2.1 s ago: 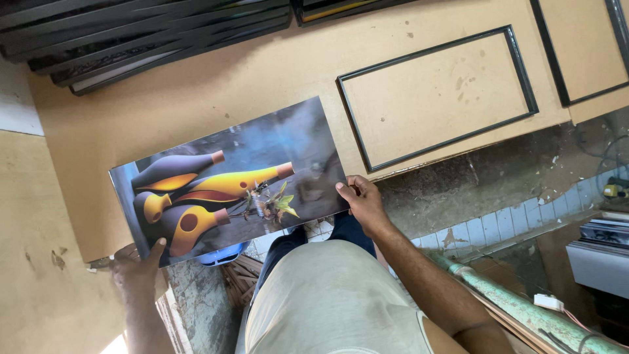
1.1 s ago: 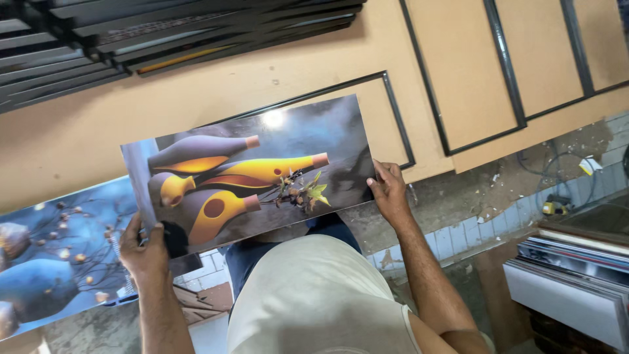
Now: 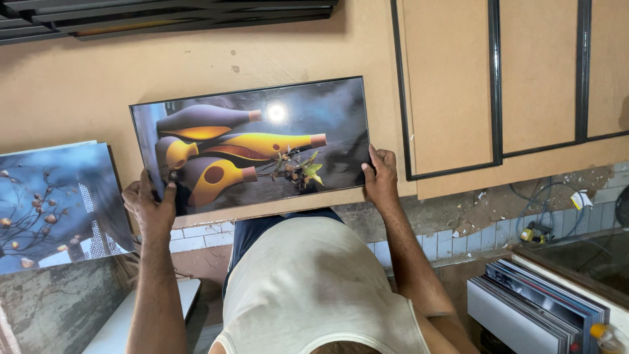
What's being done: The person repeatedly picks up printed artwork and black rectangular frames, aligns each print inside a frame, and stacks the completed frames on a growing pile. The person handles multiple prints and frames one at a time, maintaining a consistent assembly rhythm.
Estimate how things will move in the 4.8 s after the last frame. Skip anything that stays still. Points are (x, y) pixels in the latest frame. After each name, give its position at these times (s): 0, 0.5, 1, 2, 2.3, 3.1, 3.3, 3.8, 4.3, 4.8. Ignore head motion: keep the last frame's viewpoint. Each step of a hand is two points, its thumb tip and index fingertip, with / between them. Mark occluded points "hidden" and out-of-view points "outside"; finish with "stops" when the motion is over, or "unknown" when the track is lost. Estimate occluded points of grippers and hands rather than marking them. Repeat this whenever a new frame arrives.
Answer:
yellow vases print: (253, 146) (255, 147) (253, 147) (256, 144) (259, 143) (261, 143) (259, 141) outside outside outside
black rectangular frame: (253, 146) (254, 146) (252, 147) (255, 143) (258, 143) (259, 143) (257, 142) outside outside outside
left hand: (175, 184)/(144, 165) (164, 212)/(154, 203) (166, 207)/(159, 205) (191, 198)/(175, 184) (273, 205)/(261, 178) (176, 211)/(141, 201) (146, 201)/(145, 190) outside outside outside
right hand: (363, 165)/(370, 144) (369, 179)/(374, 168) (368, 177)/(375, 172) (343, 81)/(342, 74) (260, 115)/(261, 85) (349, 180)/(374, 164) (373, 172)/(375, 166) (442, 130)/(448, 92) outside outside

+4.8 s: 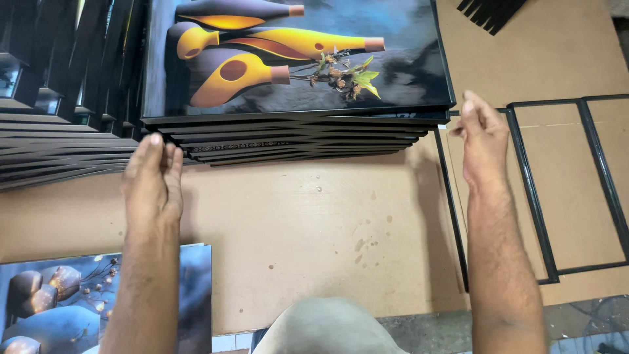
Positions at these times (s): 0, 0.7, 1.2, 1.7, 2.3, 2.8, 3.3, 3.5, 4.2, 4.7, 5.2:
blue vases print: (84, 305) (84, 305) (122, 281) (165, 268) (168, 263) (246, 249) (314, 242) (309, 243) (307, 242) (307, 244) (314, 245)
black rectangular frame: (496, 195) (461, 279) (350, 263) (342, 258) (342, 258) (342, 258) (342, 258) (342, 258) (344, 256) (341, 257) (334, 252)
left hand: (155, 139)/(158, 135) (166, 319)/(166, 317) (84, 333)/(59, 341) outside outside (122, 315)/(118, 294) (256, 291)/(248, 273) (261, 294)/(252, 277) (258, 302)/(241, 289) (243, 312)/(241, 301) (242, 306)/(239, 299)
right hand: (466, 106)/(464, 96) (416, 311)/(421, 300) (376, 317)/(372, 309) outside/(215, 337) outside/(188, 339) (343, 344)/(351, 322) (442, 287)/(448, 268) (442, 287)/(448, 268) (444, 297)/(453, 281) (447, 298)/(442, 286) (438, 290)/(435, 282)

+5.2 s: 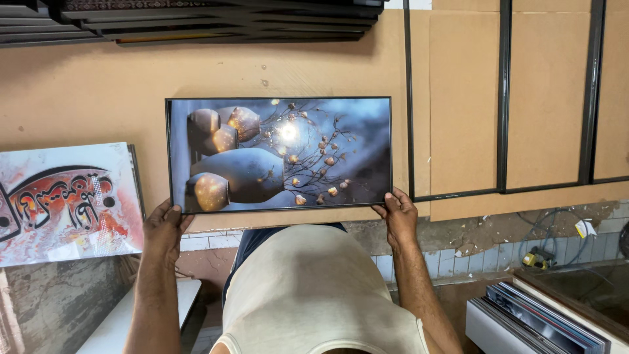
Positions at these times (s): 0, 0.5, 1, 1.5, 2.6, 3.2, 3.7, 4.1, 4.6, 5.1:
blue vases print: (280, 153) (274, 153) (276, 156) (275, 150) (276, 151) outside outside outside outside outside
black rectangular frame: (280, 153) (273, 152) (274, 154) (274, 150) (276, 151) outside outside outside outside outside
black rectangular frame: (457, 93) (457, 93) (457, 93) (457, 93) (457, 93) (457, 93) (457, 93) (457, 93) (464, 105) (368, 200)
left hand: (178, 207)/(177, 200) (183, 160)/(162, 146) (178, 103)/(169, 96) (281, 217)/(278, 177) (158, 202)/(162, 191) outside outside outside (146, 101)/(72, 73) (225, 198)/(195, 185)
right hand: (389, 194)/(388, 187) (377, 149)/(392, 141) (376, 102)/(380, 93) (285, 114)/(285, 90) (398, 186)/(395, 173) (513, 34)/outside outside outside (407, 142)/(431, 134) (361, 268)/(357, 252)

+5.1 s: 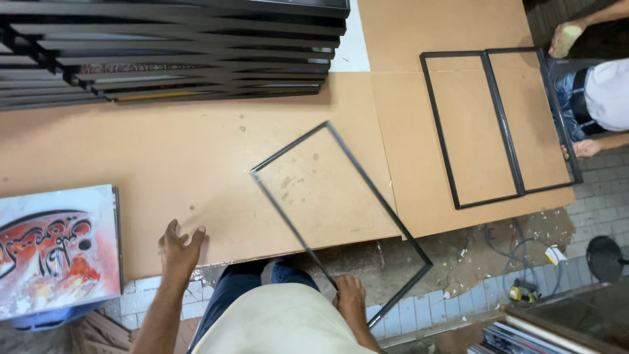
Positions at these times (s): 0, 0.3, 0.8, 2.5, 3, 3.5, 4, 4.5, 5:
calligraphy print: (54, 251) (54, 251) outside (14, 250) (221, 225) (267, 193) (272, 190) (273, 189) (258, 188)
black rectangular frame: (340, 226) (273, 198) (256, 195) (267, 188) (267, 188) (267, 188) (270, 192) (272, 190) (257, 189)
left hand: (204, 228)/(174, 221) (188, 232)/(164, 230) outside unknown
right hand: (341, 291)/(334, 275) (338, 256)/(325, 242) (218, 257)/(224, 245) (167, 290)/(176, 266) (339, 246)/(344, 227) (367, 205)/(369, 188) (367, 205)/(371, 189) (370, 219)/(377, 205) (358, 220)/(361, 212)

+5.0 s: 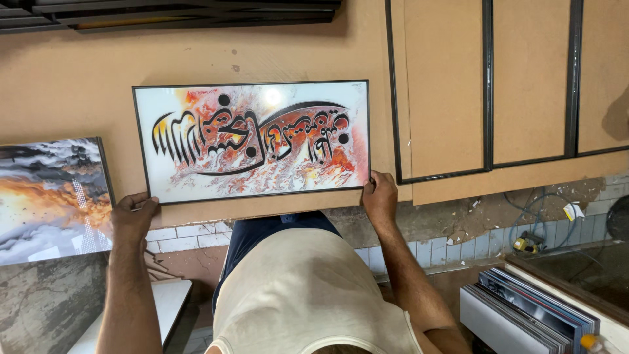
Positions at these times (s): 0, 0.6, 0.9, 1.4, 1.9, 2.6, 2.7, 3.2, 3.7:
calligraphy print: (254, 141) (253, 140) (249, 139) (251, 137) (254, 137) outside outside outside outside
black rectangular frame: (254, 141) (252, 140) (248, 139) (250, 137) (254, 137) outside outside outside outside
left hand: (159, 195)/(151, 192) (183, 118)/(144, 90) (233, 171)/(212, 124) (241, 196)/(218, 154) (154, 189)/(141, 181) outside outside outside outside
right hand: (366, 180)/(370, 171) (358, 111)/(357, 85) (295, 89)/(302, 68) (256, 124)/(268, 84) (364, 172)/(373, 162) outside outside outside outside

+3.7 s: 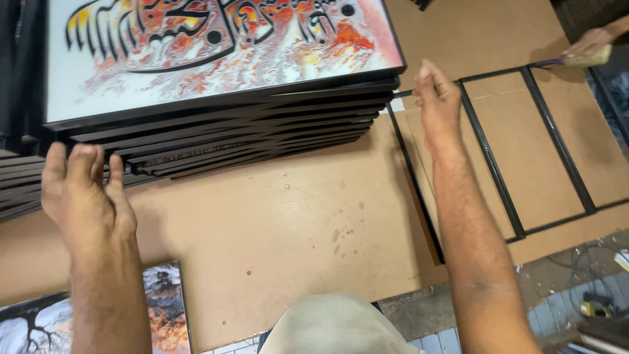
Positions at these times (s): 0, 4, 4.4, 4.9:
swirling tree print: (59, 325) outside outside outside
left hand: (89, 150)/(56, 143) outside outside outside
right hand: (422, 71)/(420, 63) outside outside outside

